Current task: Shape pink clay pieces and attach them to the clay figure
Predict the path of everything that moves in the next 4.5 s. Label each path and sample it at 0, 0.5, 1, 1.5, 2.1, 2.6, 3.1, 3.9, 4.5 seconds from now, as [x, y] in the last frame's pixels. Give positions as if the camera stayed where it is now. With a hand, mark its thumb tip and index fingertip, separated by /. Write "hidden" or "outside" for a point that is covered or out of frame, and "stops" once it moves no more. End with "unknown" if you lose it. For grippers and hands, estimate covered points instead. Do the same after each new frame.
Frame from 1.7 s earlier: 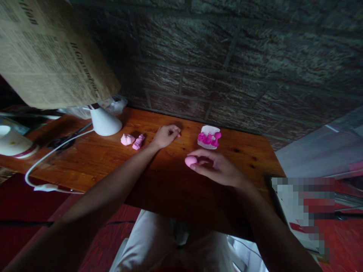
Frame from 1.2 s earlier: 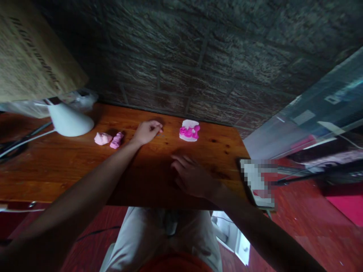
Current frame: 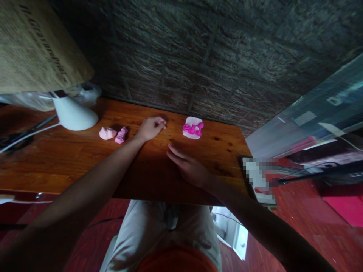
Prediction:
smooth pink clay piece: hidden hidden hidden [201, 177] [185, 134] [184, 138] [184, 135] [179, 133] [182, 137]
left hand: [165, 124]/[166, 128] [165, 124]/[165, 128] [165, 125]/[166, 128] [164, 125]/[166, 128] [185, 138]/[189, 132] [185, 146]/[186, 136] [183, 143]/[186, 134] [183, 139]/[180, 133] [183, 144]/[184, 138]
right hand: [179, 164]/[163, 155] [166, 166]/[163, 154] [167, 195]/[157, 178] [197, 178]/[194, 165] [186, 131]/[181, 136] [188, 133]/[181, 132] [186, 138]/[180, 136] [187, 135]/[183, 132] [185, 136]/[181, 132]

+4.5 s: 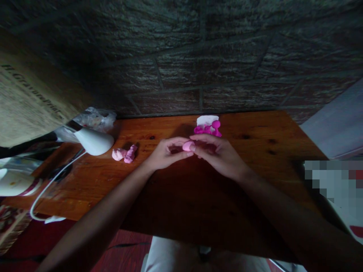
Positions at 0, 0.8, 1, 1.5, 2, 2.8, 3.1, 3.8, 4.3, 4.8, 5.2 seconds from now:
smooth pink clay piece: [188, 147] [187, 153] [186, 154] [187, 155] [186, 150] [186, 155] [185, 154] [186, 154] [187, 153] [187, 152] [185, 147]
left hand: [192, 155]/[193, 146] [192, 162]/[193, 160] [192, 163]/[194, 159] [193, 161]/[189, 162] [193, 156]/[190, 163] [188, 147]/[186, 163] [188, 146]/[185, 163] [190, 148]/[181, 163] [189, 147]/[185, 159] [187, 146]/[186, 158] [194, 152]/[186, 161]
right hand: [189, 146]/[186, 140] [186, 150]/[198, 159] [184, 154]/[199, 168] [186, 152]/[197, 166] [188, 145]/[190, 163] [187, 149]/[187, 165] [184, 151]/[189, 163] [186, 150]/[194, 162] [188, 147]/[196, 162] stops

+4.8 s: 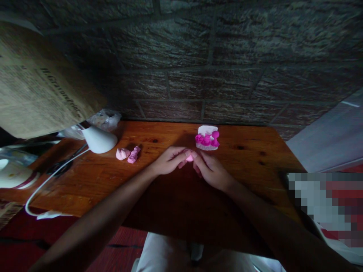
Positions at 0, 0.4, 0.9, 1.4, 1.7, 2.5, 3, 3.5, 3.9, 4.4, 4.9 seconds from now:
smooth pink clay piece: [190, 158] [188, 153] [187, 155] [188, 153] [188, 153] [189, 148] stops
left hand: [191, 153]/[188, 163] [196, 158]/[187, 166] [197, 159]/[189, 168] [195, 161]/[191, 166] [196, 159]/[189, 168] [191, 154]/[192, 147] [191, 152]/[193, 142] [191, 153]/[193, 144] stops
right hand: [191, 153]/[196, 168] [192, 152]/[197, 168] [193, 152]/[197, 169] [193, 152]/[196, 166] [194, 151]/[197, 170] [192, 150]/[192, 158] [191, 151]/[189, 145] stops

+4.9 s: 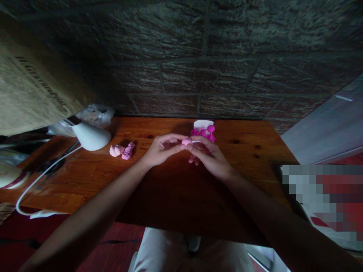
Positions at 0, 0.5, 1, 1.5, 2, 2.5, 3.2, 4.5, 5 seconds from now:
smooth pink clay piece: [187, 142] [186, 143] [186, 142] [186, 142] [186, 143] [186, 143] [188, 145] [188, 151] [187, 151]
left hand: [186, 149]/[188, 141] [186, 147]/[187, 139] [184, 146]/[189, 138] [189, 153]/[188, 137] [188, 151]/[188, 139] [188, 150]/[188, 139] [188, 152]/[189, 142] [186, 155]/[190, 150] [187, 154]/[191, 150]
right hand: [185, 147]/[185, 142] [187, 145]/[186, 139] [187, 145]/[186, 140] [187, 145]/[187, 141] [186, 147]/[186, 140] [187, 145]/[187, 141] [188, 147]/[186, 143] [188, 155]/[186, 153] [188, 154]/[185, 151]

